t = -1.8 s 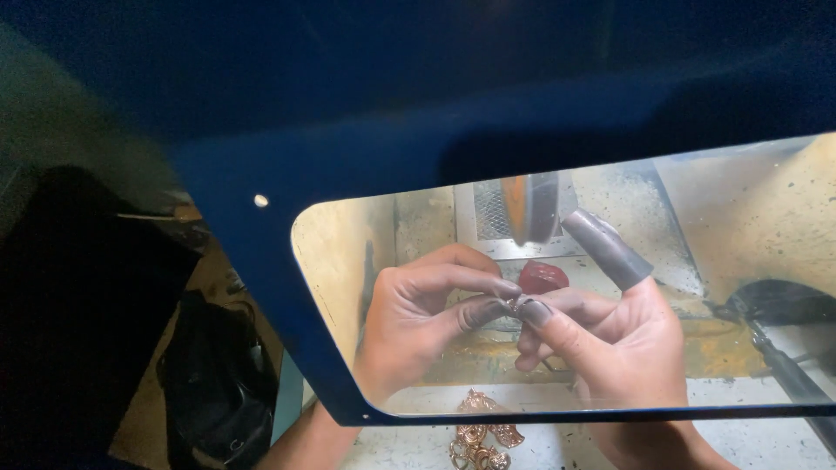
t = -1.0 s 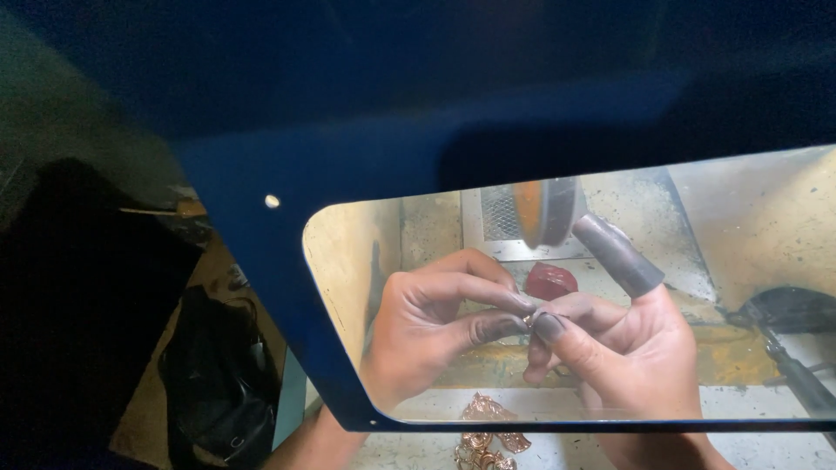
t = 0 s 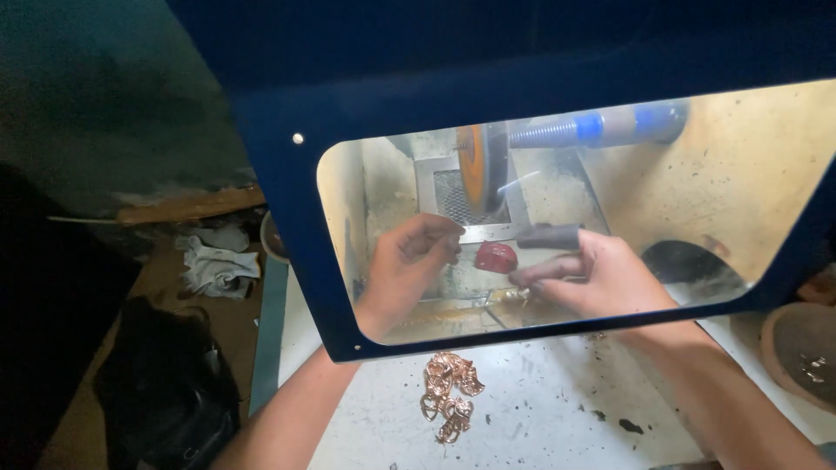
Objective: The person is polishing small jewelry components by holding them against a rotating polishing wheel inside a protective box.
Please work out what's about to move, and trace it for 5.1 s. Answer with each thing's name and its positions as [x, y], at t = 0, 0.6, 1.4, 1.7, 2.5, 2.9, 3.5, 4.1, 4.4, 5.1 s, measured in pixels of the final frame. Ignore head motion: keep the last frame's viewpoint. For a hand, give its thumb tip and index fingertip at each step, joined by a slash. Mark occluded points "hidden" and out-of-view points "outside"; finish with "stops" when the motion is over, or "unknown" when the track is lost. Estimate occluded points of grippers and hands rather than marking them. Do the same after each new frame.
small rose-gold jewelry piece: hidden hidden hidden [460, 367] [482, 249] [475, 234] [477, 220] [475, 223] [479, 236] [477, 221]
left hand: [456, 239]/[464, 225] [455, 239]/[464, 232] [450, 237]/[458, 225] [450, 237]/[461, 230] [472, 251]/[479, 240] [466, 237]/[470, 233] [469, 216]/[463, 193] [471, 223]/[470, 203] [478, 235]/[473, 196] [469, 222]/[441, 188]
right hand: [532, 289]/[521, 235] [649, 347]/[663, 368] [465, 357]/[462, 353] [461, 350]/[448, 353] [481, 258]/[515, 201] [479, 248]/[503, 193] [473, 218]/[509, 182] [473, 231]/[510, 194] [484, 237]/[522, 172] [474, 222]/[504, 188]

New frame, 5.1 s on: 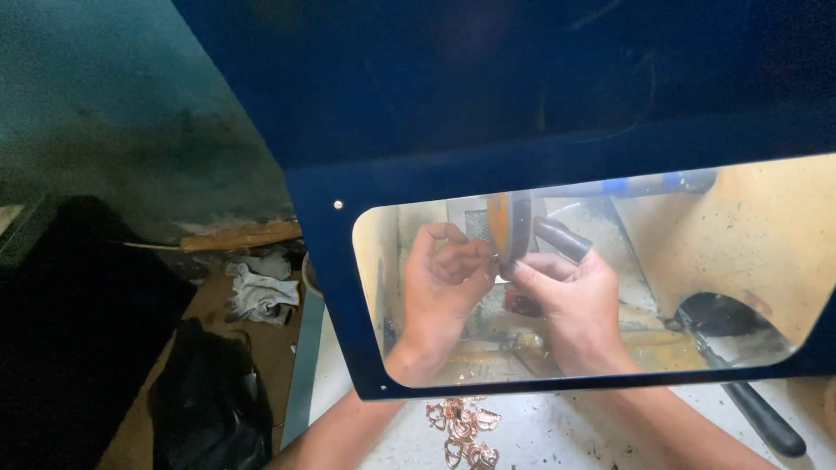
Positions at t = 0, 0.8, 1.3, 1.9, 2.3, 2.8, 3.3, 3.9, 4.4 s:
left hand: [496, 268]/[469, 234] [500, 286]/[465, 239] [503, 270]/[463, 225] [498, 266]/[456, 225] [500, 277]/[457, 228] [507, 276]/[462, 220] [502, 271]/[459, 224] [509, 290]/[471, 224] [510, 272]/[468, 226]
right hand: [501, 267]/[533, 233] [505, 283]/[511, 275] [508, 274]/[557, 232] [505, 270]/[549, 224] [506, 274]/[556, 221] [512, 276]/[551, 229] [505, 267]/[546, 224] [515, 291]/[575, 212] [520, 273]/[564, 227]

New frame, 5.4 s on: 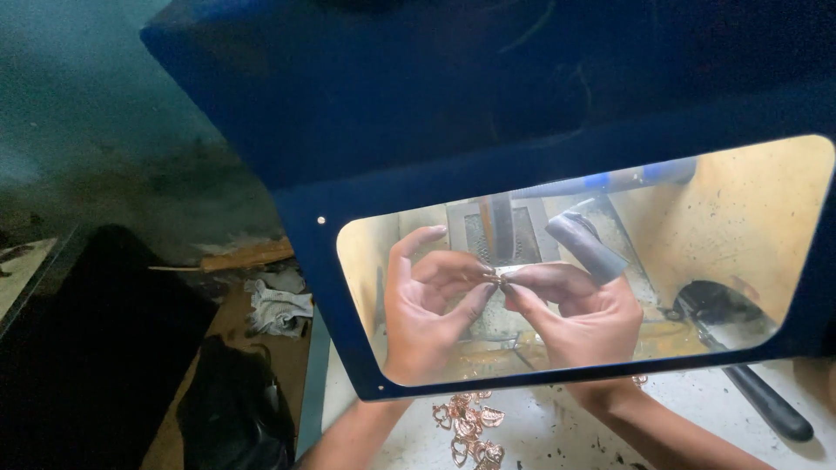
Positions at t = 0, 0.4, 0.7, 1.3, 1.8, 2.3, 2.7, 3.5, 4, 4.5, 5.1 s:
small rose-gold jewelry piece: [499, 278] [505, 268] [506, 267] [514, 263] [509, 264] [494, 265] [489, 283] [497, 270] [500, 265] [489, 264] [499, 284]
left hand: [493, 289]/[445, 229] [503, 272]/[451, 244] [497, 268]/[453, 241] [503, 272]/[468, 243] [502, 269]/[476, 243] [481, 269]/[452, 252] [486, 295]/[447, 265] [500, 279]/[467, 250] [498, 270]/[461, 247] [486, 270]/[451, 250] [498, 289]/[458, 238]
right hand: [504, 288]/[554, 219] [513, 272]/[541, 227] [510, 273]/[545, 225] [506, 270]/[547, 224] [508, 264]/[554, 211] [497, 263]/[538, 224] [499, 290]/[533, 252] [504, 277]/[540, 227] [505, 270]/[536, 220] [498, 274]/[532, 218] [505, 303]/[541, 228]

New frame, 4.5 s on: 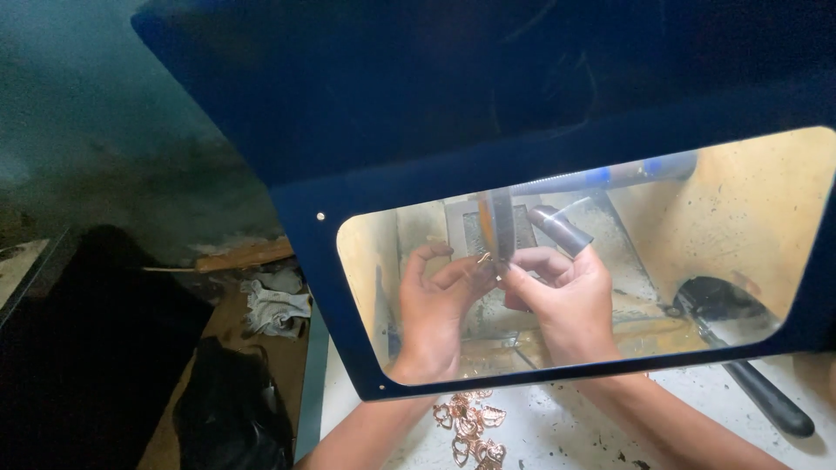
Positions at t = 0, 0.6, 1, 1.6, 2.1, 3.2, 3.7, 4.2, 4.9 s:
small rose-gold jewelry piece: [490, 261] [500, 280] [503, 267] [500, 267] [503, 265] [499, 262] [492, 261] [492, 280] [493, 271]
left hand: [487, 267]/[451, 247] [500, 285]/[459, 235] [496, 266]/[475, 238] [493, 263]/[480, 244] [493, 265]/[472, 250] [494, 266]/[468, 236] [487, 265]/[460, 239] [494, 295]/[482, 274] [489, 275]/[493, 274]
right hand: [499, 270]/[533, 215] [506, 299]/[543, 223] [501, 279]/[535, 225] [508, 269]/[523, 257] [501, 274]/[548, 205] [502, 270]/[539, 225] [493, 271]/[528, 224] [500, 286]/[528, 220] [499, 283]/[531, 226]

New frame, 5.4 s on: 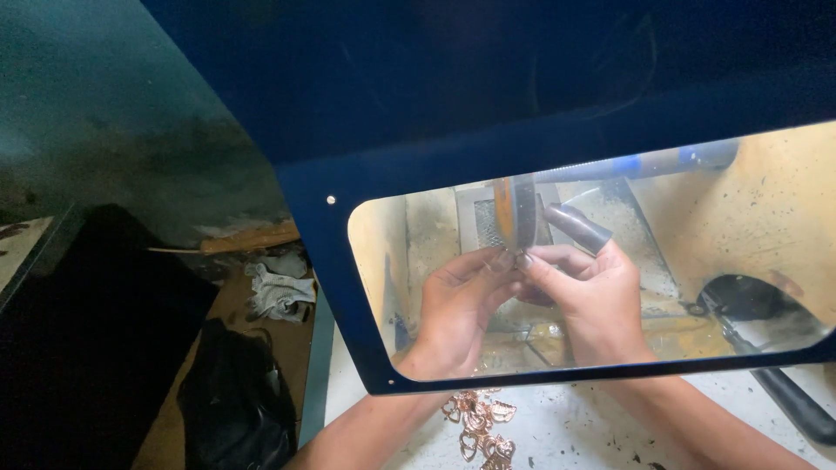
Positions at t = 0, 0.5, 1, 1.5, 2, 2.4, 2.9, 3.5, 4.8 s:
small rose-gold jewelry piece: [517, 257] [511, 261] [517, 274] [518, 258] [520, 283] [507, 293] [511, 267] [504, 258] [509, 258]
left hand: [508, 257]/[517, 248] [519, 275]/[501, 260] [522, 282]/[515, 261] [516, 255]/[504, 239] [511, 275]/[516, 269] [506, 273]/[520, 273] [509, 262]/[497, 246] [504, 253]/[498, 240] [508, 262]/[500, 252]
right hand: [521, 257]/[547, 213] [517, 276]/[544, 212] [528, 285]/[549, 213] [517, 261]/[550, 207] [520, 289]/[530, 241] [509, 286]/[515, 316] [517, 260]/[516, 293] stops

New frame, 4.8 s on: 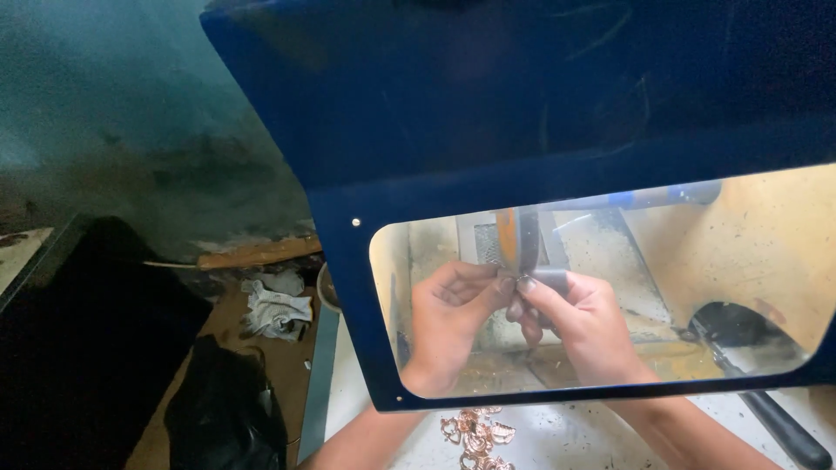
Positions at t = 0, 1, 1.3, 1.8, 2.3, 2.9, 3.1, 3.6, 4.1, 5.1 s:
small rose-gold jewelry piece: [511, 281] [515, 304] [514, 315] [516, 314] [518, 295] [521, 282] [518, 281] [510, 302] [489, 287] [494, 290]
red polishing compound block: [534, 316] [534, 316] [534, 316] [534, 316] [534, 316] [534, 316] [534, 316] [534, 316] [536, 299] [517, 288]
thin metal pin: hidden hidden hidden hidden [494, 296] hidden hidden hidden hidden [473, 295]
left hand: [510, 284]/[502, 275] [511, 301]/[510, 281] [514, 315]/[520, 303] [516, 317]/[515, 306] [510, 299]/[516, 290] [518, 287]/[499, 278] [516, 286]/[504, 280] [508, 303]/[510, 290] [491, 296]/[492, 280] [495, 299]/[497, 282]
right hand: [522, 282]/[516, 313] [518, 309]/[509, 330] [515, 317]/[524, 353] [534, 308]/[533, 272] [521, 304]/[539, 253] [526, 279]/[558, 233] [518, 275]/[548, 234] [510, 311]/[537, 248] [528, 315]/[555, 288] [503, 284]/[557, 228]

